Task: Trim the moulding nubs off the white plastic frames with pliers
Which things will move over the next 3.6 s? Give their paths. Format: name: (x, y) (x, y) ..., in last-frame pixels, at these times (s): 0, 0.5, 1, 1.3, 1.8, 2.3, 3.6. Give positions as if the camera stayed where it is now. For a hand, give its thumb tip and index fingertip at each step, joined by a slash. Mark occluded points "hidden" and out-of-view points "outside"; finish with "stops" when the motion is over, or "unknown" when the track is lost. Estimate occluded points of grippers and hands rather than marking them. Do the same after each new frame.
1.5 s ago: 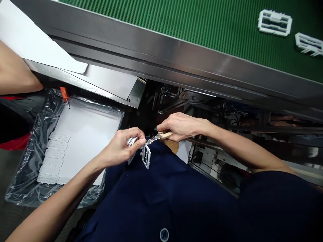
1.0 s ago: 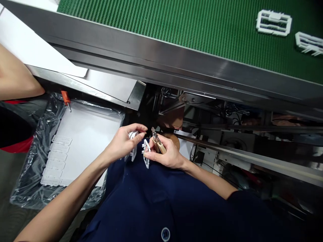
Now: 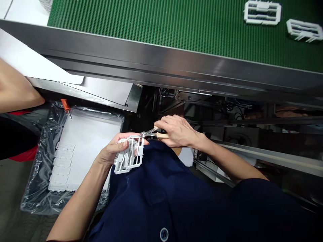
cutting pliers with tan handles: (154, 133) (153, 135) (158, 122) (145, 133) (173, 127) (171, 127) (151, 133)
bunch of white plastic frames: (125, 156) (124, 157) (125, 148) (131, 143) (133, 145) (135, 141) (134, 143)
white plastic frame: (135, 152) (135, 153) (133, 140) (139, 136) (163, 127) (162, 129) (140, 140)
left hand: (131, 142)/(143, 138) (133, 145)/(144, 141) (127, 129)/(139, 124) (139, 125)/(144, 120) (142, 127)/(142, 132) (132, 122)/(142, 125) (128, 125)/(139, 124)
right hand: (160, 136)/(157, 130) (161, 136)/(159, 132) (152, 128)/(159, 132) (137, 146)/(143, 134) (170, 125)/(164, 130) (168, 128)/(162, 132) (142, 139)/(144, 139)

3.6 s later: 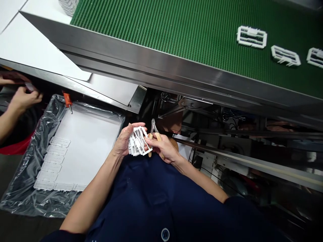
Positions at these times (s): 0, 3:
cutting pliers with tan handles: (154, 134) (116, 91)
bunch of white plastic frames: (135, 143) (58, 39)
left hand: (133, 125)/(142, 125) (63, 143)/(71, 146)
right hand: (145, 139)/(147, 140) (111, 93)/(116, 86)

